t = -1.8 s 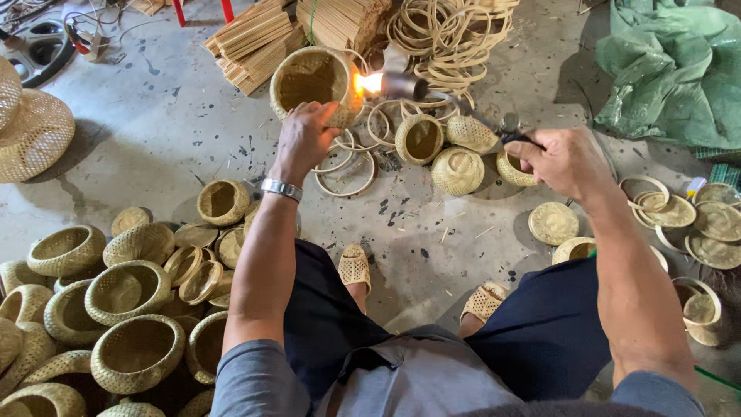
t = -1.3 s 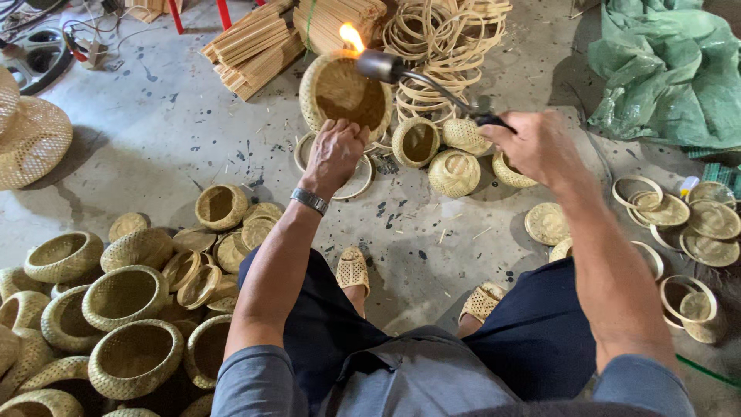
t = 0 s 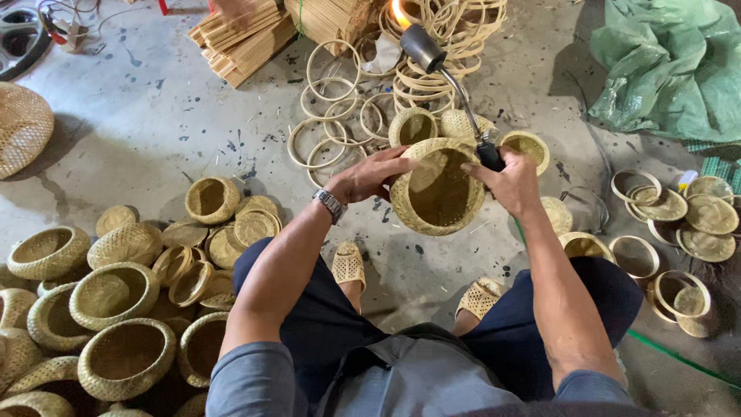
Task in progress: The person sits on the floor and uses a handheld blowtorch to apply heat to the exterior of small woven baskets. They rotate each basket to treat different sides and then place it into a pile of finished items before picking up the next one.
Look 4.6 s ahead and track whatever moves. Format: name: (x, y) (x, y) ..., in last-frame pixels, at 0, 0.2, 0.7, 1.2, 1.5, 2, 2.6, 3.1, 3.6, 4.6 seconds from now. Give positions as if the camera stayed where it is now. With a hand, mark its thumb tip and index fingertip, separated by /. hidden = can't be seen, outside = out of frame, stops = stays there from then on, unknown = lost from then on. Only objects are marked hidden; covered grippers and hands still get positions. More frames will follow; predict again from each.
handheld blowtorch: (460, 93) (467, 86) (447, 119) (445, 119) (428, 130) (438, 116) (451, 86) (411, 125) (414, 108) (441, 83)
round woven bamboo basket: (438, 186) (437, 166) (375, 88) (361, 73) (343, 60) (315, 51) (335, 69) (346, 81) stops
left hand: (411, 161)/(417, 147) (404, 146)/(407, 142) (351, 106)/(337, 81) (362, 119)/(311, 60) (355, 112)/(294, 53) (317, 93)/(263, 57) (308, 88)/(283, 72) (320, 94)/(296, 77) (318, 90)/(297, 83) (325, 101)/(300, 71)
right hand: (468, 166)/(485, 172) (487, 152)/(492, 158) (479, 166)/(493, 165) (481, 158)/(494, 157) (476, 167)/(490, 175) (482, 165)/(490, 168) (498, 138)/(506, 145) (454, 151)/(464, 145) (464, 144)/(474, 147) (490, 138)/(492, 143)

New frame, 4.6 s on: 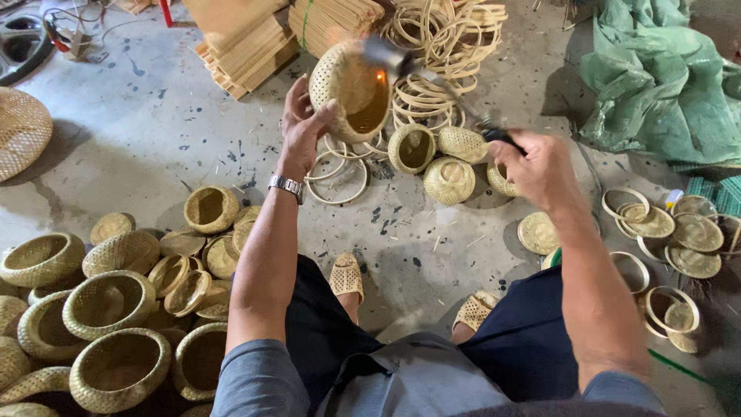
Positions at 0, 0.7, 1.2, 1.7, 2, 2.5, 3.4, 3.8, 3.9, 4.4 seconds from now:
handheld blowtorch: (446, 90) (503, 72) (446, 96) (456, 120) (440, 125) (431, 126) (418, 121) (420, 124) (447, 112) (417, 115)
round woven bamboo basket: (351, 91) (443, 130) (420, 167) (357, 97) (362, 86) (322, 64) (335, 72) (331, 82) (328, 85) (330, 89)
left hand: (331, 105)/(306, 76) (377, 128)/(395, 111) (387, 150)/(392, 141) (335, 113)/(316, 84) (356, 125)/(311, 70) (332, 112)/(273, 62) (330, 115)/(272, 63) (305, 100)/(277, 81) (299, 99)/(277, 84) (292, 98)/(293, 96)
right hand: (493, 145)/(494, 150) (474, 135)/(485, 147) (470, 155)/(479, 158) (492, 162)/(505, 161) (478, 155)/(491, 150) (485, 162)/(489, 167) (470, 160)/(476, 167) (478, 157)/(487, 160) (484, 150)/(496, 156) (473, 154)/(474, 156)

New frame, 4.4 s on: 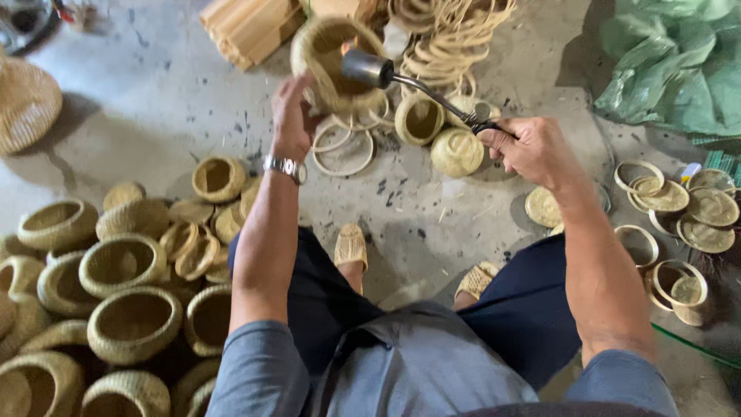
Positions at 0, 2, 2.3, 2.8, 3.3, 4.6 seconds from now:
handheld blowtorch: (428, 93) (560, 142) (562, 97) (596, 107) (611, 66) (532, 88)
round woven bamboo basket: (338, 65) outside (31, 352) stops
round woven bamboo basket: (472, 111) (472, 111) (472, 111) (472, 111) (472, 111) (389, 88)
left hand: (300, 74)/(302, 72) (65, 353)/outside (122, 259)/(58, 237) (389, 139)/(385, 111) (466, 133)/(466, 98) (370, 73)/(378, 83)
right hand: (486, 135)/(486, 138) (553, 126)/(551, 142) (561, 108)/(559, 124) (590, 116)/(585, 132) (618, 117)/(619, 122) (559, 145)/(563, 150)

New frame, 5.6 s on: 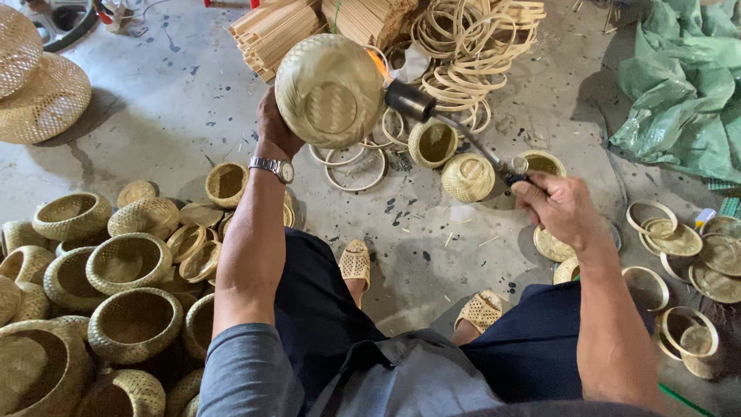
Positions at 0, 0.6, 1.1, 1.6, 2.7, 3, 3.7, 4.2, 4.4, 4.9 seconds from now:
handheld blowtorch: (465, 132) (460, 143) (462, 116) (439, 118) (453, 136) (433, 138) (467, 109) (481, 77) (510, 65) (523, 74)
round woven bamboo basket: (329, 90) (333, 79) (337, 91) (340, 88) (320, 71) (327, 68) (338, 78) (396, 102) (430, 111) (474, 162)
left hand: (282, 77)/(302, 66) (279, 80)/(300, 65) (287, 81)/(296, 97) (308, 82)/(320, 79) (268, 87)/(284, 73) (301, 78)/(306, 74) (354, 128)/(357, 108) (397, 152)/(406, 142) (427, 172)/(437, 164) (478, 163)/(477, 122)
right hand: (515, 188)/(518, 203) (502, 195)/(502, 207) (504, 164)/(508, 177) (488, 163)/(493, 166) (506, 167)/(506, 183) (489, 171)/(486, 168) (520, 148)/(521, 161) (502, 139)/(513, 153) (498, 140)/(512, 153) (507, 149)/(519, 151)

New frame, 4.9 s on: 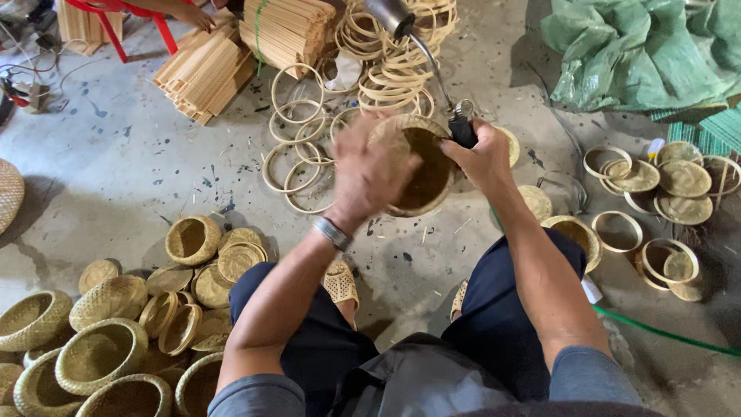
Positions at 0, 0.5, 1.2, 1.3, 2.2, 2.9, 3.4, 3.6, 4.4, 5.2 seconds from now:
handheld blowtorch: (437, 72) (435, 77) (383, 127) (388, 116) (382, 129) (433, 53) (400, 88) (402, 90) (395, 121) (385, 132)
round woven bamboo basket: (411, 164) (356, 122) (294, 94) (296, 96) (300, 94) (377, 116) (398, 176) (399, 174) (312, 101) (273, 88)
left hand: (416, 164)/(404, 126) (326, 127)/(332, 120) (315, 132)/(260, 95) (314, 131)/(259, 94) (302, 130)/(258, 96) (356, 151)/(342, 119) (358, 154)/(374, 143) (360, 161)/(375, 144) (318, 132)/(279, 98) (281, 128)/(226, 92)
right hand: (442, 143)/(455, 142) (462, 140)/(464, 142) (426, 161)/(432, 136) (428, 155)/(435, 130) (421, 154)/(426, 138) (423, 120)/(432, 131) (428, 148)/(443, 143) (427, 145)/(446, 145) (435, 155)/(441, 133) (435, 159)/(437, 152)

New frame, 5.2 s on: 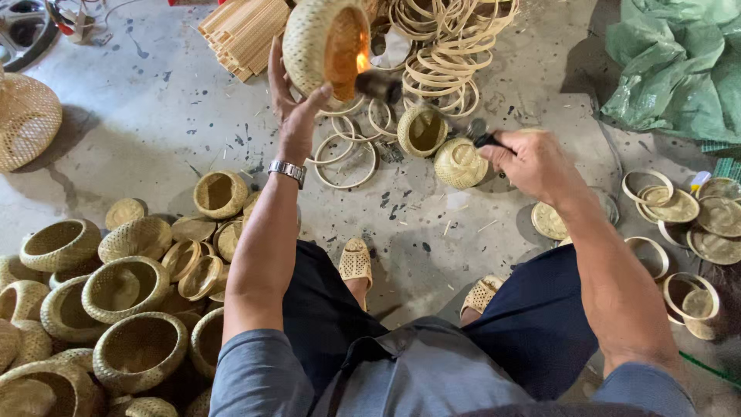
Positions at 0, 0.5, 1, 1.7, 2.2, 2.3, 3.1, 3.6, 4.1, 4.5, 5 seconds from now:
handheld blowtorch: (434, 114) (439, 102) (447, 91) (457, 74) (466, 97) (474, 81) (412, 110) (469, 84) (467, 85) (464, 67) (442, 99)
round woven bamboo basket: (326, 49) (318, 52) (329, 70) (330, 91) (310, 86) (314, 86) (347, 76) (329, 74) (326, 104) (320, 76) (311, 44)
left hand: (328, 91)/(276, 46) (312, 87)/(278, 53) (303, 80)/(293, 71) (298, 90)/(292, 66) (251, 87)/(281, 71) (256, 87)/(286, 72) (330, 96)/(296, 57) (288, 84)/(285, 65) (271, 83)/(289, 77) (261, 81)/(295, 65) (273, 75)/(305, 76)
right hand: (481, 150)/(484, 142) (480, 145)/(486, 139) (493, 134)/(496, 129) (516, 112)/(512, 100) (526, 129)/(522, 137) (535, 119)/(527, 127) (463, 138)/(463, 119) (510, 131)/(517, 143) (532, 121)/(522, 123) (511, 122)/(502, 127) (492, 144)/(491, 158)

